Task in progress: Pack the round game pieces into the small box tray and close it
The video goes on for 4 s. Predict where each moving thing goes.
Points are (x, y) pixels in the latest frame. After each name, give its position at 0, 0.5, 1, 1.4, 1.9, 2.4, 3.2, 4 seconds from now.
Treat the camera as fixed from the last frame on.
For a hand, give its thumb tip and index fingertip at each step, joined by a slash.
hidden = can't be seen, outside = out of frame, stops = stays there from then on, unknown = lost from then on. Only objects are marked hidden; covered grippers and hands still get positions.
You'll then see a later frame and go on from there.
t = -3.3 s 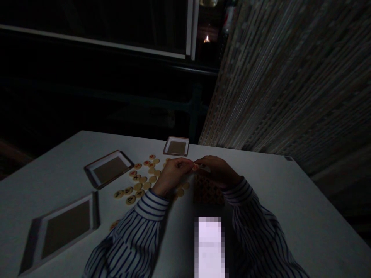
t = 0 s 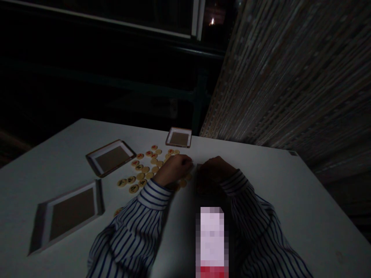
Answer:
right hand: (202, 171)/(204, 173) (202, 170)/(205, 173) (210, 164)/(206, 163) (231, 179)/(226, 170) (230, 190)/(226, 181) (219, 182)/(216, 174) (205, 179)/(204, 173) (205, 179)/(204, 173)

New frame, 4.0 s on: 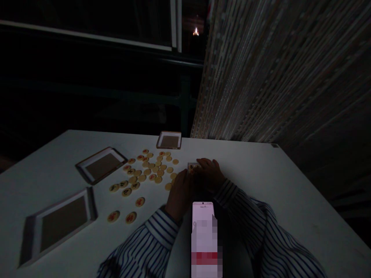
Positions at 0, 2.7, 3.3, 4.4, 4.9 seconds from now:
left hand: (193, 182)/(197, 173) (190, 192)/(193, 181) (184, 190)/(185, 181) (149, 157)/(152, 152) (145, 156)/(150, 150)

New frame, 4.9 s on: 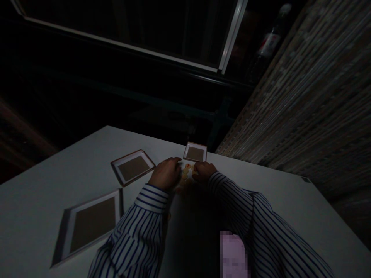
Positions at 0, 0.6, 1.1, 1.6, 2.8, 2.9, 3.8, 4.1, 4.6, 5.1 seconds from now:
left hand: (179, 167)/(182, 160) (183, 168)/(186, 160) (194, 170)/(196, 162) (197, 168)/(198, 165) (191, 168)/(193, 167) (190, 168)/(193, 167) (175, 165)/(177, 163) (171, 162)/(172, 160) (163, 163)/(165, 158) (156, 162)/(158, 157)
right hand: (194, 176)/(195, 171) (195, 171)/(196, 170) (199, 165)/(199, 164) (198, 165)/(198, 164) (193, 172)/(191, 167) (193, 173)/(190, 166) (194, 174)/(196, 173) (193, 176)/(194, 172) (182, 169)/(179, 165) (178, 168)/(176, 166)

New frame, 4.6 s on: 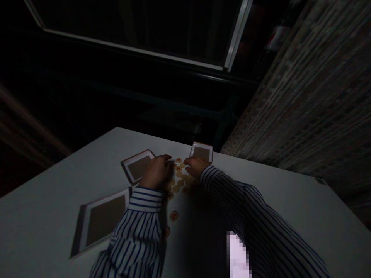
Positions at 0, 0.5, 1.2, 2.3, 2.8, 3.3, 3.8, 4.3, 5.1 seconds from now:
round wooden game piece: hidden hidden (183, 160) (186, 161) (186, 164) (184, 167) (186, 167) (188, 168) (200, 174)
left hand: (169, 162)/(171, 158) (163, 162)/(164, 156) (175, 162)/(177, 156) (168, 157)/(168, 151) (153, 156)/(153, 150) (155, 156)/(154, 151) (156, 157)/(156, 153) (157, 159)/(157, 153) (181, 165)/(183, 161)
right hand: (187, 168)/(185, 164) (184, 167)/(182, 165) (184, 160)/(182, 161) (187, 158)/(183, 156) (187, 166)/(183, 163) (184, 170)/(183, 167) (186, 168)/(184, 166) (189, 164)/(187, 165) (201, 168)/(201, 166)

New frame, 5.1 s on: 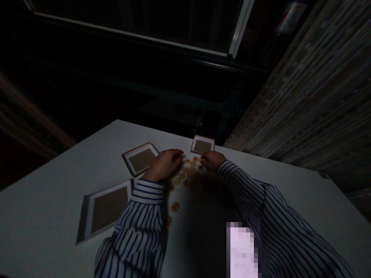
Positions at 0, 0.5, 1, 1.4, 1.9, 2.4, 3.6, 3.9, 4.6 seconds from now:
round wooden game piece with dark character: hidden hidden (200, 156) (198, 156) (203, 155) (206, 158) (208, 164) hidden hidden
left hand: (182, 158)/(184, 154) (189, 160)/(191, 156) (196, 160)/(198, 154) (198, 158)/(200, 155) (195, 158)/(196, 154) (188, 157)/(189, 153) (184, 161)/(185, 156) stops
right hand: (202, 161)/(202, 159) (201, 160)/(200, 160) (201, 154)/(197, 156) (198, 155)/(195, 156) (203, 155)/(200, 155) (207, 157)/(204, 157) (209, 161)/(207, 163) (201, 163)/(197, 160) (194, 166)/(191, 163)

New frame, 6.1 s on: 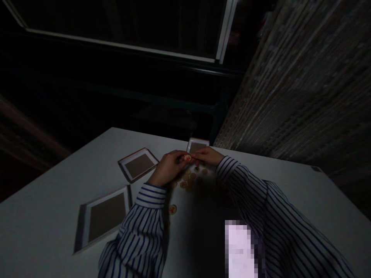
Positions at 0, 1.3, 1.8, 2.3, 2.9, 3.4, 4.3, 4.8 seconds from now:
round wooden game piece with red character: (187, 158) (197, 162) (216, 162) (225, 163) (228, 167) (228, 166) (227, 168) (227, 174)
left hand: (190, 159)/(191, 155) (202, 164)/(200, 163) (220, 161)/(217, 158) (227, 161)/(225, 158) (231, 165)/(226, 163) (229, 164)/(228, 165) (226, 166)/(225, 167) (219, 169)/(220, 170)
right hand: (190, 155)/(189, 161) (234, 160)/(227, 157) (242, 162)/(235, 156) (243, 164)/(236, 157) (238, 167)/(229, 163) (233, 169)/(227, 166) (228, 170)/(225, 168) (227, 176)/(225, 174)

